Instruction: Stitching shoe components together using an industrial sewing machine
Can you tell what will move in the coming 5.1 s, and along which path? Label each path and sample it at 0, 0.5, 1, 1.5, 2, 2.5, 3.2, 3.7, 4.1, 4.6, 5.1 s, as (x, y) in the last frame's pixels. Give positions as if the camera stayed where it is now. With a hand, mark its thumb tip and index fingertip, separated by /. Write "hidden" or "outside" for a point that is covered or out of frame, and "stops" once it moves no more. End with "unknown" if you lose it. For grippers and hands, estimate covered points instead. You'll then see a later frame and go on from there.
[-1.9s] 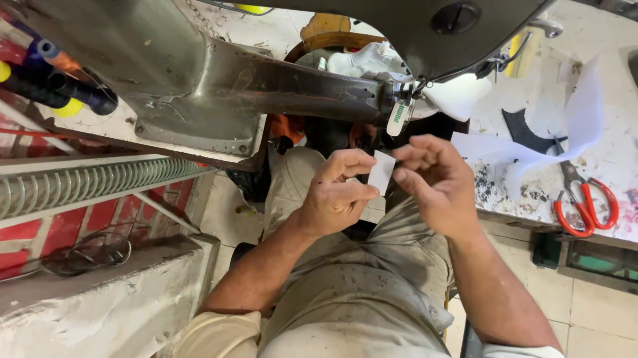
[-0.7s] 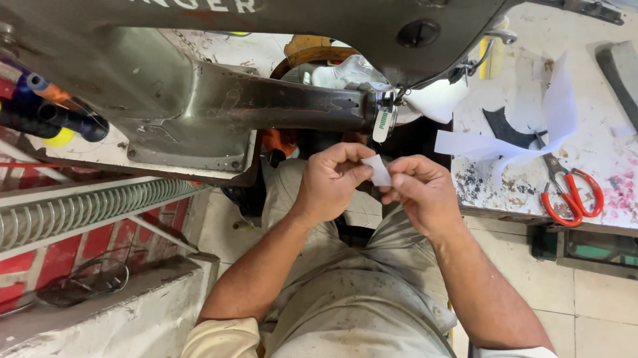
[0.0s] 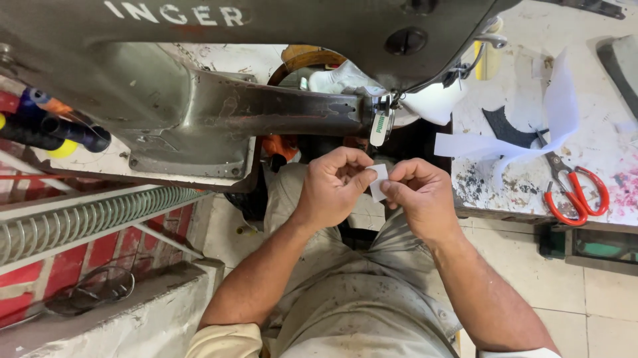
small white velcro patch: (378, 182) (386, 156) (380, 147) (380, 149) (378, 148) (383, 145) (382, 145) (384, 139) stops
white sneaker with green-lettered strap: (357, 82) (350, 85) (343, 86) (339, 85) (338, 84) (339, 83) (337, 81) (334, 83) stops
left hand: (374, 171)/(370, 161) (383, 127)/(387, 124) (386, 132)/(388, 127) (383, 128)/(386, 125) (378, 131)/(383, 131) (377, 130)/(387, 130) (374, 131)/(386, 131) (379, 127)/(387, 128) (378, 127)/(383, 130) stops
right hand: (381, 186)/(392, 180) (391, 159)/(400, 153) (386, 139)/(396, 133) (387, 138)/(397, 135) (388, 137)/(400, 137) (387, 136)/(399, 135) (388, 140)/(394, 135) (381, 150)/(393, 140) (405, 119)/(410, 99) (398, 100)/(391, 98) (398, 101)/(390, 95)

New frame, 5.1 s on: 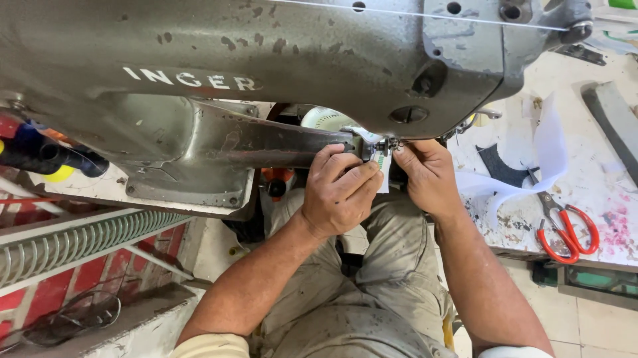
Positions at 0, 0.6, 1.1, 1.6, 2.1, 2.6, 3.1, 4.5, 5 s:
left hand: (379, 174)/(380, 176) (375, 187)/(382, 175) (376, 170)/(386, 167) (386, 159)/(388, 155) (386, 174)/(385, 172) (379, 179)/(382, 177) (373, 176)/(382, 173) (377, 177)/(387, 168) (378, 177)/(387, 170)
right hand: (395, 142)/(388, 137) (388, 177)/(393, 171) (388, 174)/(392, 168) (387, 173)/(390, 166) (387, 172)/(393, 167) (392, 172)/(401, 169) (394, 173)/(403, 172) (391, 143)/(388, 141) (393, 146)/(390, 144)

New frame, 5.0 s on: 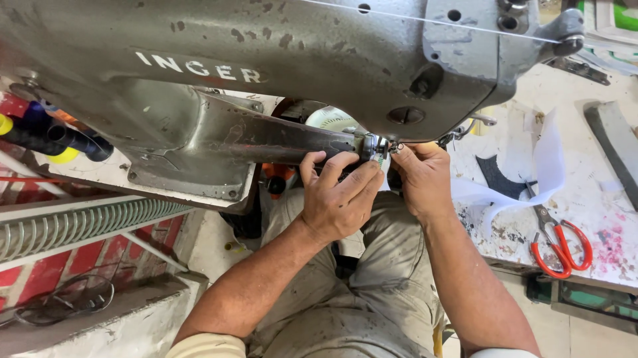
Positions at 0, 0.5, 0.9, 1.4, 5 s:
small white velcro patch: (385, 179) (386, 177) (387, 171) (384, 168) (382, 157)
white sneaker with green-lettered strap: (334, 121) (336, 122) (343, 126) (345, 129) (325, 173)
left hand: (375, 178)/(384, 172) (375, 175)/(384, 169) (376, 165)/(382, 163) (375, 176)/(374, 176) unknown
right hand: (392, 150)/(390, 147) (390, 146)/(389, 148) (392, 148)/(393, 151) (394, 149)/(393, 149) (386, 133)/(380, 135)

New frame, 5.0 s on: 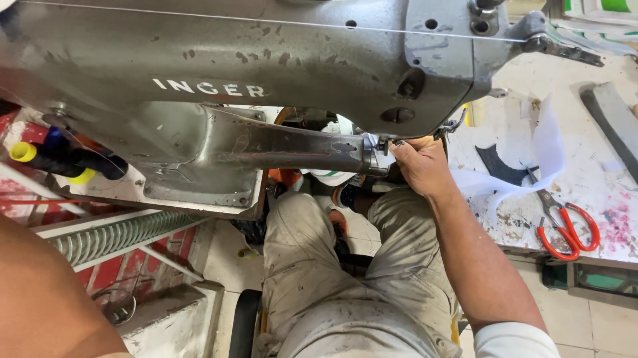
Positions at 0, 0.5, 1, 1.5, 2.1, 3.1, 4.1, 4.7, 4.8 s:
white sneaker with green-lettered strap: (337, 129) (337, 129) (337, 129) (335, 123) (348, 177) (332, 113) (342, 109) (321, 121) (321, 122)
right hand: (385, 132)/(380, 135) (379, 128)/(372, 134) (392, 135)/(380, 123) (394, 137)/(398, 142) (393, 127)/(385, 125) (407, 144)/(407, 134) (394, 151)/(406, 147) (393, 151)/(403, 144) (393, 151)/(402, 143)

